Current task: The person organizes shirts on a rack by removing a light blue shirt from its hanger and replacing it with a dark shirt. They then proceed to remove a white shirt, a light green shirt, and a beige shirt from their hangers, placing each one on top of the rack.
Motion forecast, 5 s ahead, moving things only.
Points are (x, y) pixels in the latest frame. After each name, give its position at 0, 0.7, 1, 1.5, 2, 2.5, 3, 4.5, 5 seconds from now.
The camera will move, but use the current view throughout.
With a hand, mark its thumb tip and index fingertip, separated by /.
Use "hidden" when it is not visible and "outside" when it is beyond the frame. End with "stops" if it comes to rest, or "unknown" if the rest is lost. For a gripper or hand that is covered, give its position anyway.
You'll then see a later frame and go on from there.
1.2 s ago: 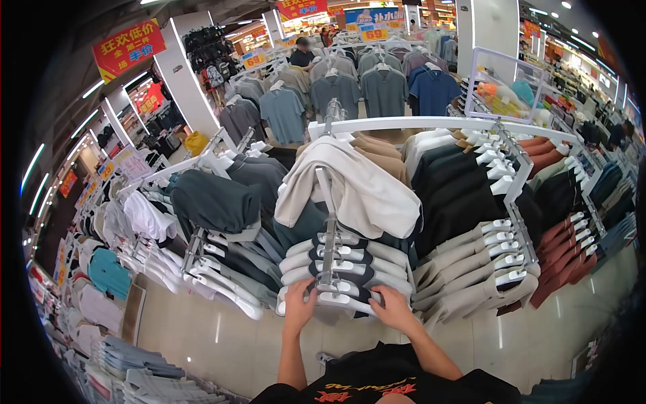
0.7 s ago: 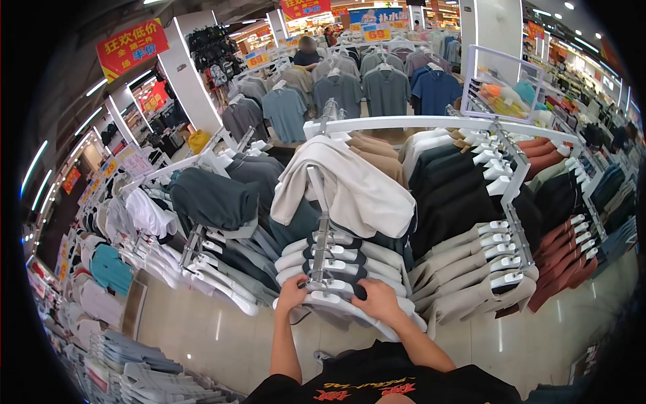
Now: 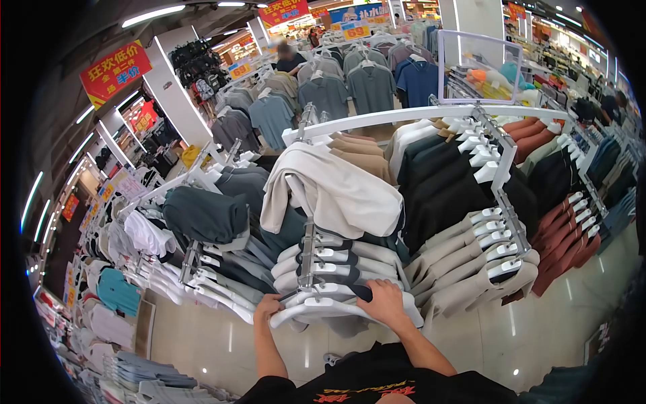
light grey shirt with dark collar: (338, 315) (337, 330) (342, 334) (362, 338) (366, 356) (347, 370) (326, 358) (312, 185) (286, 118)
left hand: (282, 308)/(285, 300) (288, 315)/(300, 314) (307, 319)/(319, 320) (333, 335)/(341, 338) (371, 354)/(365, 352) (338, 376)/(334, 357) (306, 398)/(318, 368) (287, 254)/(280, 241) (192, 199)/(186, 190)
right hand: (361, 299)/(368, 287) (354, 300)/(356, 297) (370, 302)/(371, 306) (399, 308)/(394, 310) (369, 347)/(368, 353) (333, 367)/(332, 362) (290, 335)/(290, 317) (342, 116)/(347, 117) (364, 41)/(374, 42)

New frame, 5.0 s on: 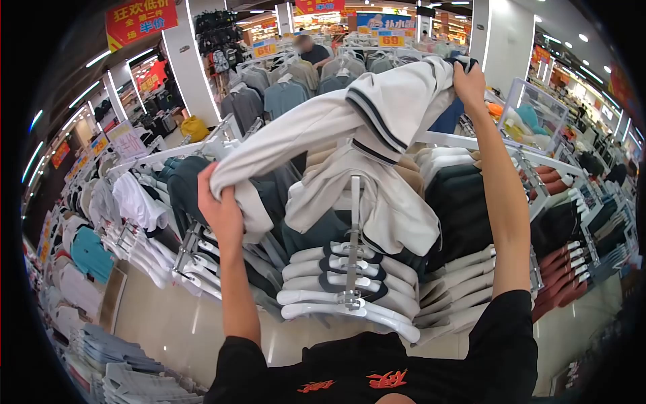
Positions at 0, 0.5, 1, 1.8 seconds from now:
light grey shirt with dark collar: (358, 111) (372, 187) stops
left hand: (228, 178)/(222, 164) (291, 223)/(286, 196) (322, 310)/(324, 301) (505, 332)/(511, 315)
right hand: (457, 63)/(461, 66) (456, 201)/(465, 208) (483, 346)/(476, 341) (507, 309)/(505, 312)

